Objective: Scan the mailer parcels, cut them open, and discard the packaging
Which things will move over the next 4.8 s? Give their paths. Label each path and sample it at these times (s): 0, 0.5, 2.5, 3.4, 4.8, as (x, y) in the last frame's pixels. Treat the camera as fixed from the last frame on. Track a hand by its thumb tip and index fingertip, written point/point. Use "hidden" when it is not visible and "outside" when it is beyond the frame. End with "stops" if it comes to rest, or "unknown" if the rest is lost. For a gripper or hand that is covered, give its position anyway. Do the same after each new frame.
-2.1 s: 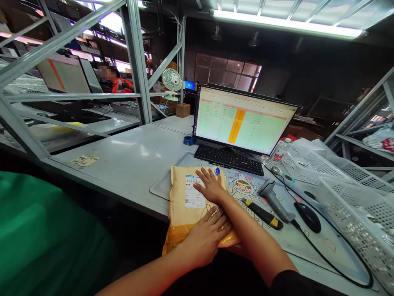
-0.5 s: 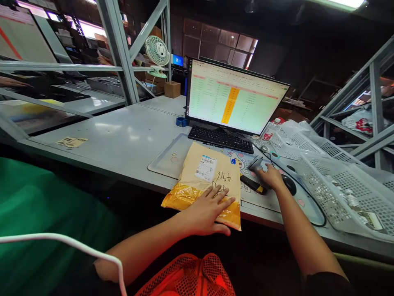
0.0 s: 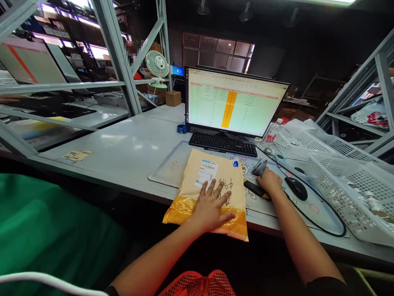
yellow padded Sbeauty mailer: (209, 193) (210, 193) (209, 194) (209, 193) (188, 156)
gray barcode scanner: (262, 169) (261, 170) (266, 165) (271, 176) (271, 176)
black and yellow utility knife: (256, 190) (256, 190) (256, 190) hidden (248, 186)
left hand: (235, 216)/(231, 193) (235, 215)/(231, 193) (234, 216)/(230, 193) (233, 215)/(230, 192) (166, 151)/(169, 149)
right hand: (258, 176)/(265, 172) (257, 176)/(265, 174) (262, 164)/(268, 165) unknown

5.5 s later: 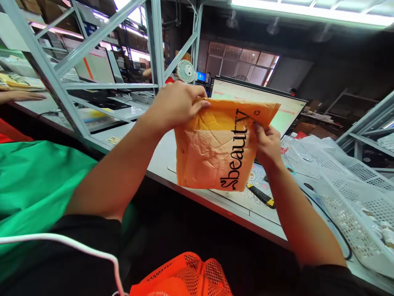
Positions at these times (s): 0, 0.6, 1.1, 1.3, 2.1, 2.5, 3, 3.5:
yellow padded Sbeauty mailer: (219, 145) (221, 159) (226, 166) (230, 163) (210, 176) (220, 191) (219, 207) (194, 212)
black and yellow utility knife: (261, 196) (257, 188) (277, 148) (245, 135) (283, 155) (258, 188) (268, 195) (268, 195)
left hand: (208, 105)/(205, 104) (221, 121)/(218, 123) (214, 127)/(217, 125) (223, 124)/(224, 123) (208, 127)/(210, 127) (213, 145)/(209, 149) (215, 170)/(209, 177) (200, 174)/(201, 172)
right hand: (252, 121)/(246, 124) (257, 193)/(259, 190) (271, 149)/(269, 150) (242, 137)/(246, 141) (280, 157)/(285, 162) (258, 187)/(261, 185) (219, 186)/(218, 175) (198, 212)/(198, 208)

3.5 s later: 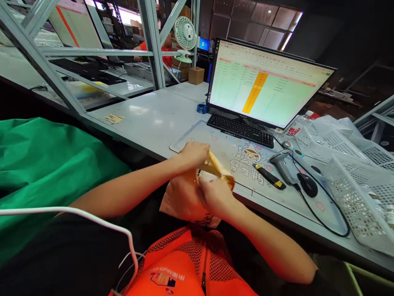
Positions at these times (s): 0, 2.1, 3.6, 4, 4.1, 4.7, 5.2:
gray barcode scanner: (284, 167) (284, 167) (284, 167) (284, 167) (284, 167) (280, 164) (262, 170)

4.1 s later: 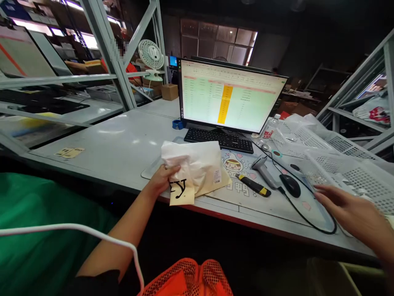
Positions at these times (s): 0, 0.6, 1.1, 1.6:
gray barcode scanner: (265, 171) (262, 170) (242, 184) (256, 167)
left hand: (182, 167)/(181, 161) (182, 167)/(182, 162) (182, 169)/(180, 166) (176, 171)/(174, 176)
right hand: (303, 189)/(302, 184) (259, 175)/(264, 173) (249, 195)/(245, 194) (255, 174)/(259, 175)

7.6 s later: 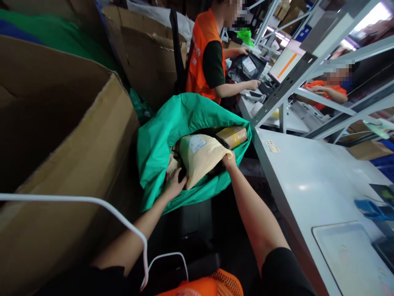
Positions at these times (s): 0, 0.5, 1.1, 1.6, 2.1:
tan padded mailer with label: (202, 156) (237, 168) (290, 186) (285, 186) (285, 184)
large black poly parcel: hidden (195, 161) (198, 154) stops
left hand: (185, 175)/(182, 168) (194, 172)/(189, 167) (203, 179)/(205, 158) (203, 166)/(206, 159) (204, 156)/(204, 151)

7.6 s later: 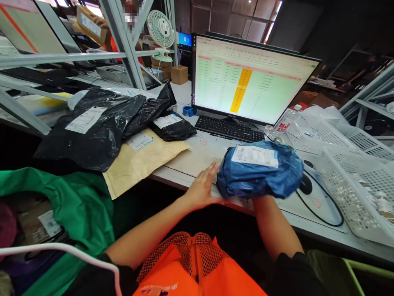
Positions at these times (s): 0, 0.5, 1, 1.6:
blue poly parcel: hidden (266, 186) (230, 169) (220, 172)
left hand: (223, 203)/(218, 161) (211, 169)/(214, 156) (200, 159)/(197, 148) (200, 156)/(196, 140)

